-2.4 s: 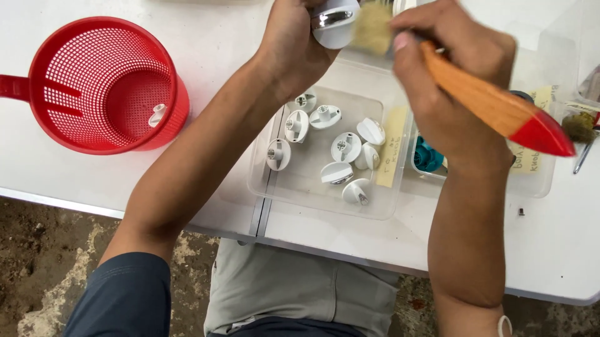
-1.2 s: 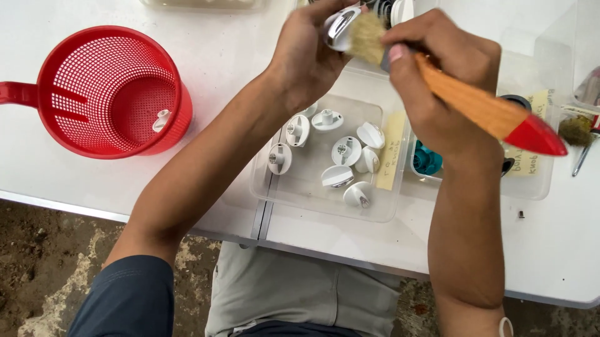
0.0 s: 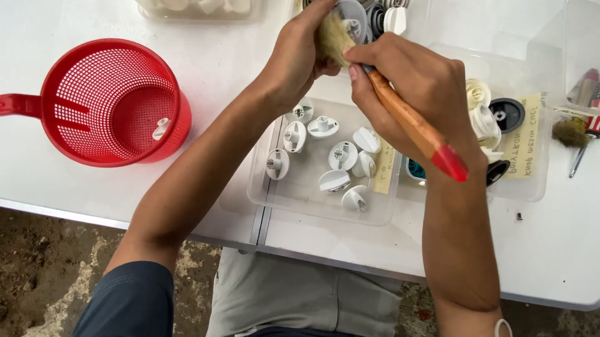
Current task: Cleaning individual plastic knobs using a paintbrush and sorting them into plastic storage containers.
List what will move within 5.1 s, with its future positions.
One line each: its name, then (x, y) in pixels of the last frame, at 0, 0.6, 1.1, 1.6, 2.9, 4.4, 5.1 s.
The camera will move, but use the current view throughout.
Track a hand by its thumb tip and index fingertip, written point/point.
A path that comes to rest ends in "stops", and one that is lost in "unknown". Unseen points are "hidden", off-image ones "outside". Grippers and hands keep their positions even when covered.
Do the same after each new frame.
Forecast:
wooden paintbrush with red tip: (394, 101) (417, 96) (430, 99) (437, 101) (432, 86) (470, 84) (488, 76)
pale grey knob with chrome grip: (349, 21) (346, 33) (354, 19) (350, 42) (370, 50) (391, 20) (340, 102)
left hand: outside/(345, 25) outside/(340, 22) outside (353, 3)/(339, 31) (351, 17)/(343, 43) outside/(356, 8) (360, 18)/outside
right hand: (355, 62)/(354, 61) (378, 63)/(367, 64) (368, 65)/(357, 68) (385, 75)/(375, 82) (390, 68)/(379, 83) (421, 20)/(408, 14) (436, 25)/(418, 13)

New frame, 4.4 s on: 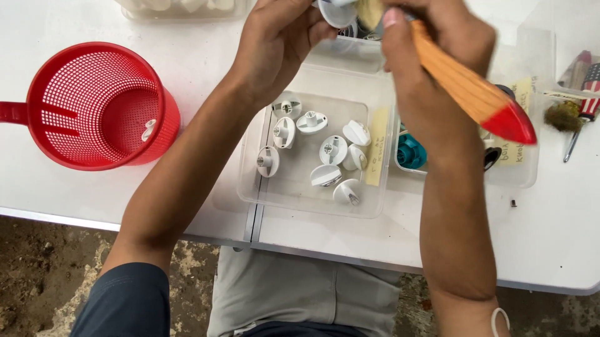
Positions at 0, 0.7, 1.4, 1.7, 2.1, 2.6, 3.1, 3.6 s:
wooden paintbrush with red tip: (445, 72) (461, 63) (370, 77) (371, 76) (419, 7) outside (477, 1) outside
pale grey knob with chrome grip: (337, 11) (318, 81) (305, 131) (305, 124) stops
clear container of white knobs: (317, 143) (317, 143) (317, 143) (317, 143) (292, 128) (306, 102) (325, 89) (333, 78)
left hand: outside/(331, 1) (333, 11)/outside (306, 131)/(315, 126) (254, 127)/(237, 87) (225, 107)/(230, 81) (240, 90)/(243, 64) (259, 69)/(263, 45) (279, 43)/(267, 34)
right hand: (393, 10)/(380, 4) (406, 13)/(389, 2) (354, 84)/(373, 55) (387, 73)/(373, 58) (405, 17)/outside (439, 7)/outside (486, 10)/outside (483, 13)/outside

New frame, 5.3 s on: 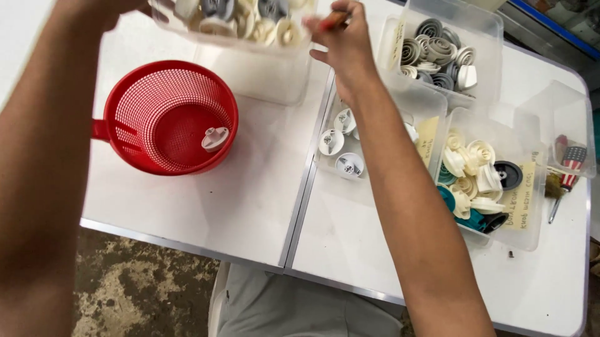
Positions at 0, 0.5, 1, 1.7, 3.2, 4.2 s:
wooden paintbrush with red tip: (333, 21) (336, 14) (332, 29) (413, 99) (419, 177) (434, 188)
white plastic knob: (215, 139) (215, 139) (215, 139) (246, 95) (376, 119) (380, 126)
clear container of cream and grey knobs: (234, 17) (245, 34) (249, 43) stops
right hand: (314, 22)/(331, 16) (304, 9)/(305, 19) (310, 26)/(336, 26) (376, 72)/(370, 68) (402, 155)/(400, 138) (416, 162)/(409, 151)

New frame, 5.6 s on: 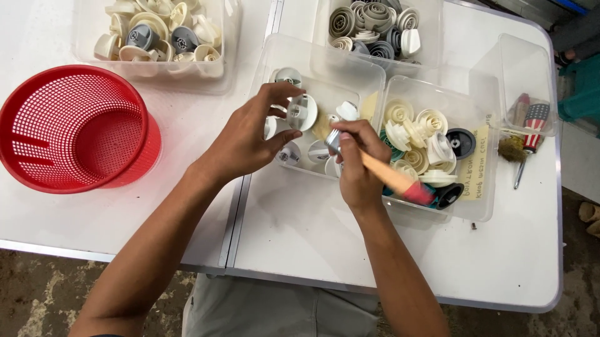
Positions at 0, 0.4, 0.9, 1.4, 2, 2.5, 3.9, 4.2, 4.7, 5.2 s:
wooden paintbrush with red tip: (370, 161) (367, 168) (369, 165) (365, 159) (354, 130) (346, 110) (346, 118) (355, 101) (363, 138) (369, 148)
white plastic knob: (301, 111) (299, 113) (304, 115) (300, 113) (300, 111) (274, 124) (275, 129) (273, 119) (287, 119) (292, 112)
left hand: (298, 132)/(298, 90) (297, 136)/(294, 89) (296, 139)/(298, 99) (296, 138)/(300, 95) (298, 144)/(305, 116) (296, 134)/(301, 113) (296, 136)/(297, 120) (295, 132)/(298, 110) (296, 138)/(306, 105) (281, 121)/(304, 96)
right hand: (348, 133)/(332, 128) (354, 139)/(342, 127) (340, 138)/(330, 134) (337, 136)/(324, 136) (329, 119)/(330, 118) (512, 189)/(555, 127) (365, 155)/(377, 121) (348, 148)/(349, 129) (323, 140)/(320, 118) (331, 140)/(327, 126)

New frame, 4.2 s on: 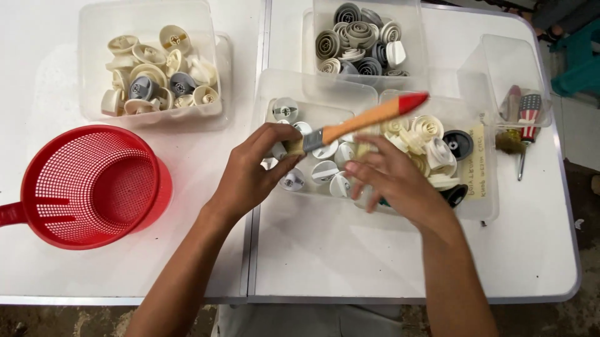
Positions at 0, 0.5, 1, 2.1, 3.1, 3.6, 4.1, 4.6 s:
wooden paintbrush with red tip: (352, 124) (364, 157) (372, 167) (360, 170) (374, 166) (368, 167) (367, 166) (383, 163)
white plastic knob: (277, 151) (290, 150) (293, 141) (292, 144) (299, 139) stops
left hand: (298, 159)/(299, 139) (300, 166)/(306, 134) (284, 151)/(302, 125) (287, 158)/(301, 136) (298, 159)/(299, 130) (300, 161)/(298, 130) stops
right hand: (351, 169)/(350, 148) (326, 163)/(321, 143) (334, 164)/(329, 151) (329, 157)/(322, 146) (337, 156)/(329, 144) (336, 155)/(327, 145) (333, 161)/(322, 161) (348, 146)/(332, 144)

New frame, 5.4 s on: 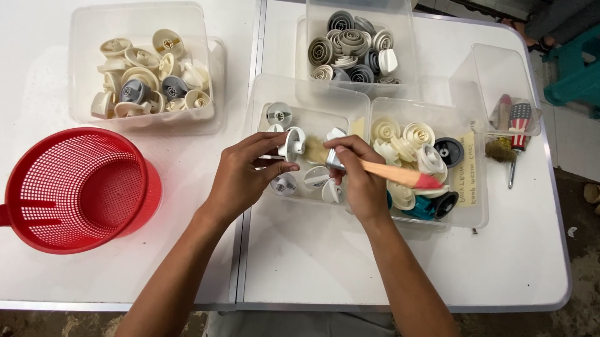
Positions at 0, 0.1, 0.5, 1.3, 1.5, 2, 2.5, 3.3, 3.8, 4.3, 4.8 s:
wooden paintbrush with red tip: (371, 168) (362, 170) (360, 169) (355, 169) (376, 168) (384, 167) (380, 175) (374, 169) (358, 176) (371, 178) (358, 184)
white plastic knob: (292, 145) (292, 146) (290, 146) (293, 146) (293, 147) (294, 145) (291, 145) (294, 147) (281, 143) stops
left hand: (293, 168)/(291, 137) (292, 169)/(290, 138) (293, 168)/(290, 138) (294, 167)/(290, 138) (295, 167)/(291, 138) (300, 164)/(293, 135) (299, 169)/(294, 138) (294, 167)/(295, 140) (269, 139)/(287, 130) (270, 139)/(286, 128) (277, 141)/(285, 128)
right hand: (337, 151)/(321, 150) (328, 157)/(313, 158) (328, 153)/(313, 161) (326, 153)/(310, 164) (345, 147)/(325, 150) (351, 142)/(330, 149) (347, 151)/(326, 149) (348, 140)/(333, 134) (322, 159)/(309, 157) (339, 156)/(321, 156) (326, 163)/(313, 155)

